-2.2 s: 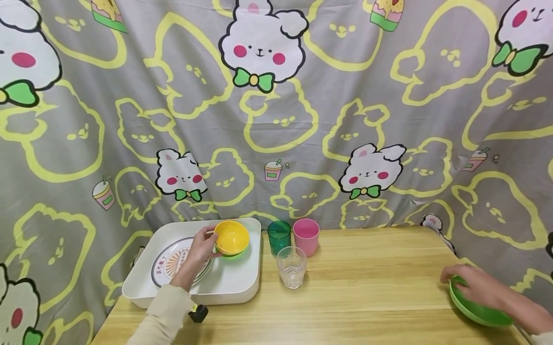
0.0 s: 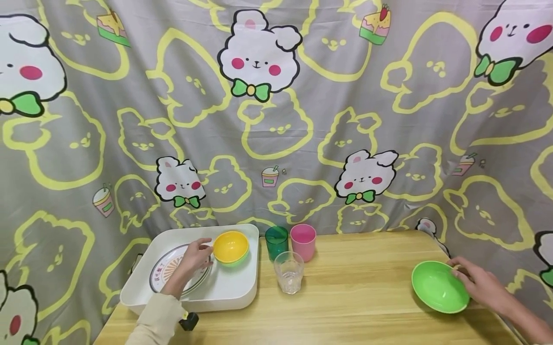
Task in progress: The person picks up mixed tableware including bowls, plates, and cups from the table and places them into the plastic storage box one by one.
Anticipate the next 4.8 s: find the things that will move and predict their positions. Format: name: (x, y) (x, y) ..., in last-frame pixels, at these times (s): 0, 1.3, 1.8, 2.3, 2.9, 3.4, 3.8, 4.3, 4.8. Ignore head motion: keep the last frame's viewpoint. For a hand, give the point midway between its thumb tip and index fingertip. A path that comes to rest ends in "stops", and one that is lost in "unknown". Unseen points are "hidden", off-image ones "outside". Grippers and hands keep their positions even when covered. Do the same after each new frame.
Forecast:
green plastic bowl: (440, 287) (416, 257) (407, 251) (398, 247) (384, 243) (372, 237) (364, 238) (350, 238) (343, 240)
left hand: (210, 245) (216, 232) (221, 229) (225, 228) (234, 229) (244, 227) (249, 227) (259, 230) (272, 234)
right hand: (453, 269) (437, 254) (429, 248) (419, 245) (405, 240) (393, 234) (386, 235) (372, 234) (363, 236)

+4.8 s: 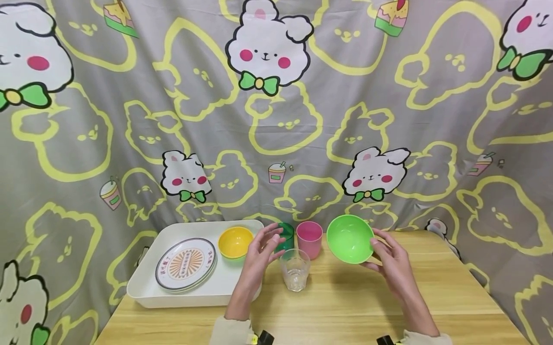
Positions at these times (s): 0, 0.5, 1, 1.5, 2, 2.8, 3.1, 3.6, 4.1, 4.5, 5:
green plastic bowl: (351, 240) (338, 245) (325, 252) (320, 255) (317, 256) (303, 247) (295, 244) (271, 235) (253, 236) (238, 236) (235, 238)
left hand: (278, 232) (291, 238) (300, 242) (303, 244) (302, 244) (287, 237) (278, 234) (254, 229) (236, 228) (223, 227) (219, 228)
right hand: (372, 236) (359, 240) (344, 245) (339, 247) (336, 248) (329, 247) (328, 249) (317, 260) (310, 266) (307, 267) (302, 272)

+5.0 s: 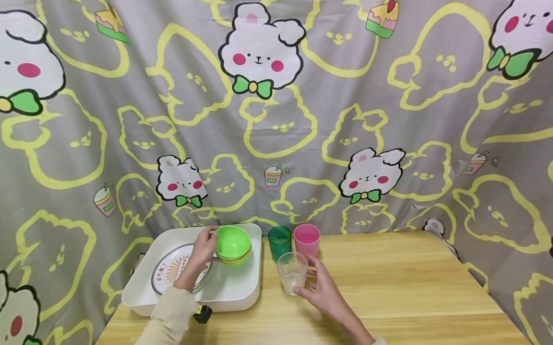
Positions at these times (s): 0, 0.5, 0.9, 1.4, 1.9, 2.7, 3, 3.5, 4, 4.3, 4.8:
clear plastic cup: (293, 273) (294, 270) (295, 269) (298, 271) (299, 273) (309, 269) (314, 265) (317, 261) (317, 258) (316, 254) (311, 252)
left hand: (215, 232) (218, 233) (218, 235) (218, 241) (217, 244) (221, 236) (225, 227) (243, 221) (262, 228) (269, 233) (283, 242)
right hand: (299, 275) (298, 274) (296, 272) (297, 272) (297, 272) (306, 264) (311, 260) (315, 256) (317, 253) (319, 250) (320, 248)

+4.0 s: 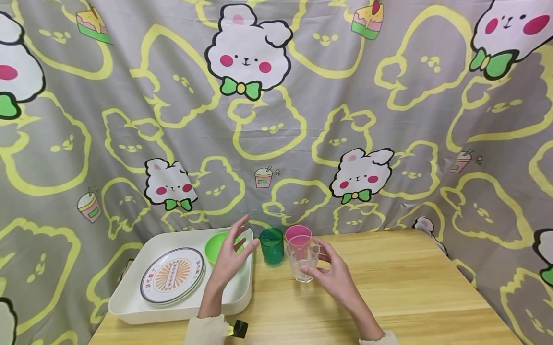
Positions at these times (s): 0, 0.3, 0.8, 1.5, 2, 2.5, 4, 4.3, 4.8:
clear plastic cup: (303, 259) (305, 257) (304, 255) (301, 256) (298, 259) (297, 261) (270, 257) (256, 256) (230, 266)
left hand: (253, 230) (260, 235) (273, 244) (292, 250) (295, 254) (294, 256) (268, 251) (253, 252) (227, 261)

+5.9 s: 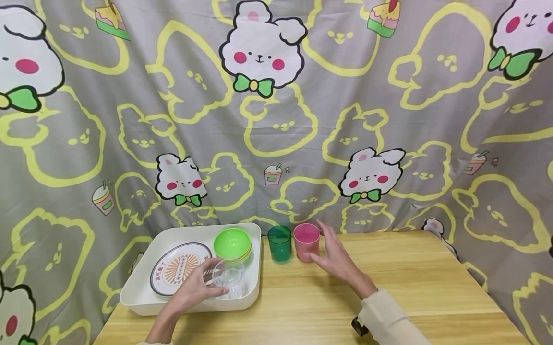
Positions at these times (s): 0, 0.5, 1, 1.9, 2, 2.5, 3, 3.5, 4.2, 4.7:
pink plastic cup: (307, 241) (304, 242) (304, 239) (317, 238) (318, 238) (321, 233) (324, 232) (323, 237) (302, 246) (293, 251)
left hand: (225, 277) (223, 277) (223, 277) (219, 262) (219, 260) (233, 250) (253, 242) (269, 242) (289, 245) (291, 250)
right hand: (313, 239) (311, 237) (309, 238) (319, 234) (320, 234) (326, 229) (329, 229) (326, 234) (310, 246) (301, 253)

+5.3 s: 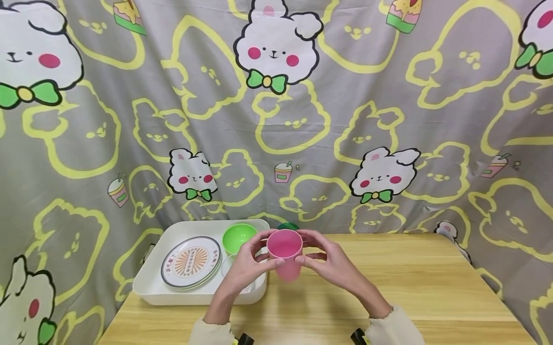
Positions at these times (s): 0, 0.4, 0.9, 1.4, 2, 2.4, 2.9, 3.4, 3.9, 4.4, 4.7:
pink plastic cup: (285, 254) (265, 250) (237, 253) (231, 259) (233, 262) stops
dark green translucent cup: (288, 227) (288, 227) (288, 227) (288, 227) (288, 236) (289, 236) (289, 237) (300, 244) (317, 250) (337, 254) (343, 253)
left hand: (281, 246) (260, 245) (231, 248) (224, 256) (226, 259) (226, 258) (225, 259) (224, 253) (230, 245) (237, 241) (247, 239)
right hand: (296, 247) (297, 242) (299, 237) (298, 234) (293, 236) (292, 237) (292, 238) (303, 241) (321, 244) (338, 244) (341, 243)

